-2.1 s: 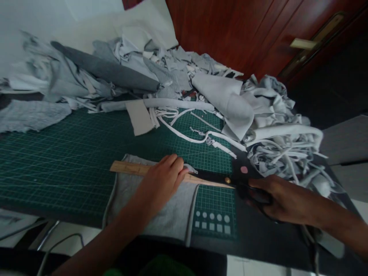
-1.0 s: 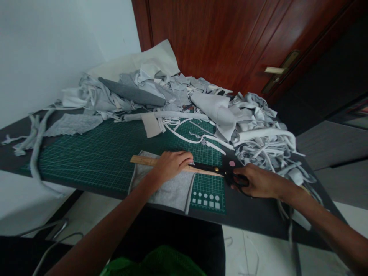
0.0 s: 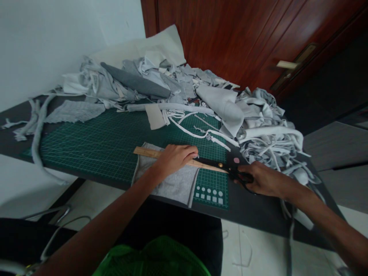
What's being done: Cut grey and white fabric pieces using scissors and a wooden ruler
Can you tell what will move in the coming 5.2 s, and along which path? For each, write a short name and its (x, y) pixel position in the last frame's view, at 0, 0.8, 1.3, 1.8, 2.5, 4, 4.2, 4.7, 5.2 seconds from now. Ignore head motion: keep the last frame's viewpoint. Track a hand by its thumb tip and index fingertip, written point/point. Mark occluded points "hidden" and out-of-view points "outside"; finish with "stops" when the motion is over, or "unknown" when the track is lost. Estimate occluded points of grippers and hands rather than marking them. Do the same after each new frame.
black tailor scissors: (224, 166) (220, 165) (217, 164) (216, 164) (216, 164) (210, 162) stops
left hand: (196, 154)/(194, 156) (196, 155)/(193, 156) (196, 155)/(193, 157) (196, 155)/(194, 156) (195, 152)/(194, 155) (195, 149)/(193, 153) (195, 148)/(192, 152) (194, 148)/(192, 151) (192, 144)/(189, 147)
right hand: (237, 181)/(239, 183) (232, 179)/(237, 181) (229, 180)/(235, 180) (233, 180)/(232, 179) (229, 179)/(233, 179) (221, 177)/(230, 178) (222, 177)/(230, 179) (223, 176)/(229, 178) (219, 176)/(228, 177)

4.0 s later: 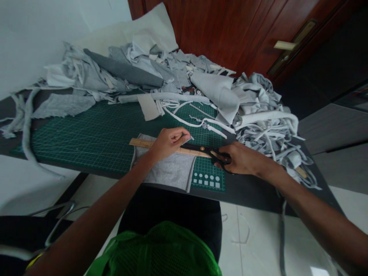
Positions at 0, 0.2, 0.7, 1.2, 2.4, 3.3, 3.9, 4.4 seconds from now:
black tailor scissors: (206, 150) (206, 150) (206, 149) (204, 149) (200, 149) (195, 148) (195, 147) (192, 148)
thin grey fabric strip: hidden hidden hidden (182, 136) (178, 133) (177, 132) (173, 129) (181, 136)
left hand: (190, 137)/(188, 141) (190, 137)/(188, 141) (189, 136)/(187, 139) (187, 132)/(184, 136) (184, 128)/(180, 132) (182, 128)/(178, 132) (174, 120)/(171, 126) (187, 132)/(184, 136)
right hand: (217, 164)/(226, 164) (217, 163)/(226, 165) (219, 162)/(224, 164) (215, 163)/(223, 163) (216, 162)/(219, 162) (205, 162)/(212, 161) (207, 160)/(212, 160) (201, 163)/(208, 160)

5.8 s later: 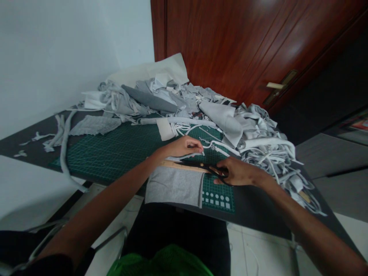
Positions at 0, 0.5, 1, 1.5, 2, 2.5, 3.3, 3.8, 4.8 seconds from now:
black tailor scissors: (205, 166) (198, 164) (197, 165) (195, 165) (196, 164) (192, 163) (188, 164) stops
thin grey fabric strip: (189, 156) (187, 156) (186, 158) (186, 158) (185, 155) (182, 152) (182, 151) (182, 150) (177, 142)
left hand: (203, 153)/(202, 155) (203, 152)/(202, 154) (203, 154)/(203, 156) (204, 155)/(203, 158) (203, 151)/(202, 153) (200, 146)/(199, 147) (200, 142)/(198, 145) (199, 142)/(198, 144) (191, 130)/(190, 132)
right hand: (214, 183)/(223, 178) (206, 181)/(215, 176) (204, 182)/(210, 178) (204, 181)/(208, 177) (205, 178)/(213, 176) (199, 182)/(209, 175) (193, 182)/(203, 176) (193, 182)/(203, 175) (196, 178)/(203, 175)

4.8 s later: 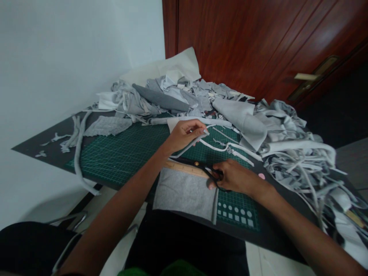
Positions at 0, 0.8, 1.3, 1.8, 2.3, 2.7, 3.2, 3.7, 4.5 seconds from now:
black tailor scissors: (200, 166) (192, 164) (189, 163) (188, 161) (188, 161) (185, 160) (184, 158) (189, 157) (207, 148)
thin grey fabric strip: (190, 145) (183, 142) (185, 141) (185, 142) (185, 140) (185, 139) (193, 144) (189, 134) (198, 131)
left hand: (208, 131)/(205, 133) (202, 124)/(198, 127) stops
right hand: (211, 185)/(219, 181) (199, 188)/(211, 180) (194, 185)/(206, 179) (193, 184)/(205, 177) (192, 183)/(204, 176) (189, 183)/(201, 176) (190, 182)/(200, 174) (201, 173)/(205, 173) (220, 154)/(214, 152)

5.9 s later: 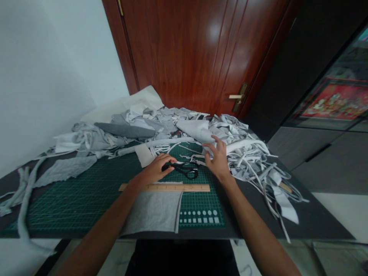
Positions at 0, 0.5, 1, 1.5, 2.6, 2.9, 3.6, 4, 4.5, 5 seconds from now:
black tailor scissors: (182, 167) (181, 167) (179, 165) (181, 160) stops
wooden ruler: (165, 187) (165, 187) (165, 187) (165, 187) (165, 187) (165, 187) (174, 183) (177, 178) (179, 172) (180, 170)
square grey fabric piece: (154, 209) (154, 209) (154, 209) (154, 209) (154, 209) (156, 211) (173, 194) (182, 186) (182, 182) (181, 181)
left hand: (174, 168)/(177, 165) (172, 170)/(175, 167) (174, 167)/(176, 164) (175, 173)/(176, 172) (176, 183)/(177, 183) (177, 181)/(178, 183) (174, 174)/(174, 176) (174, 174)/(175, 171) (174, 175)/(178, 163) (176, 173)/(176, 165)
right hand: (207, 152)/(202, 147) (188, 168)/(184, 164) (183, 175)/(182, 162) (189, 167)/(188, 157) (182, 184)/(180, 184) (184, 183)/(183, 185) (194, 166)/(192, 166) (199, 161)/(199, 163) (198, 163)/(197, 163) (190, 175)/(190, 162)

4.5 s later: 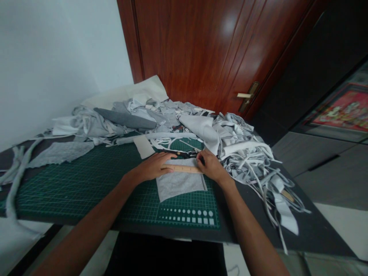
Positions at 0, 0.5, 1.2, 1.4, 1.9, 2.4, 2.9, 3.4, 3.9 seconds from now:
wooden ruler: (177, 168) (178, 166) (178, 177) (178, 175) (172, 171) (175, 170) (177, 168) stops
square grey fabric piece: (179, 179) (178, 177) (169, 185) (169, 185) (168, 181) (164, 188) (153, 199) (148, 204) (155, 205)
left hand: (172, 170)/(177, 158) (174, 168)/(175, 160) (167, 168)/(171, 158) (169, 165)/(175, 156) (168, 206)/(177, 195) (162, 218)/(172, 202) (145, 237)/(155, 215) (119, 234)/(128, 208) (142, 209)/(153, 191)
right hand: (198, 160)/(197, 160) (188, 172)/(189, 159) (190, 171)/(184, 168) (194, 167)/(188, 164) (176, 183)/(172, 175) (181, 173)/(177, 169) (182, 172)/(180, 168) (169, 206)/(166, 199) (151, 229)/(160, 225)

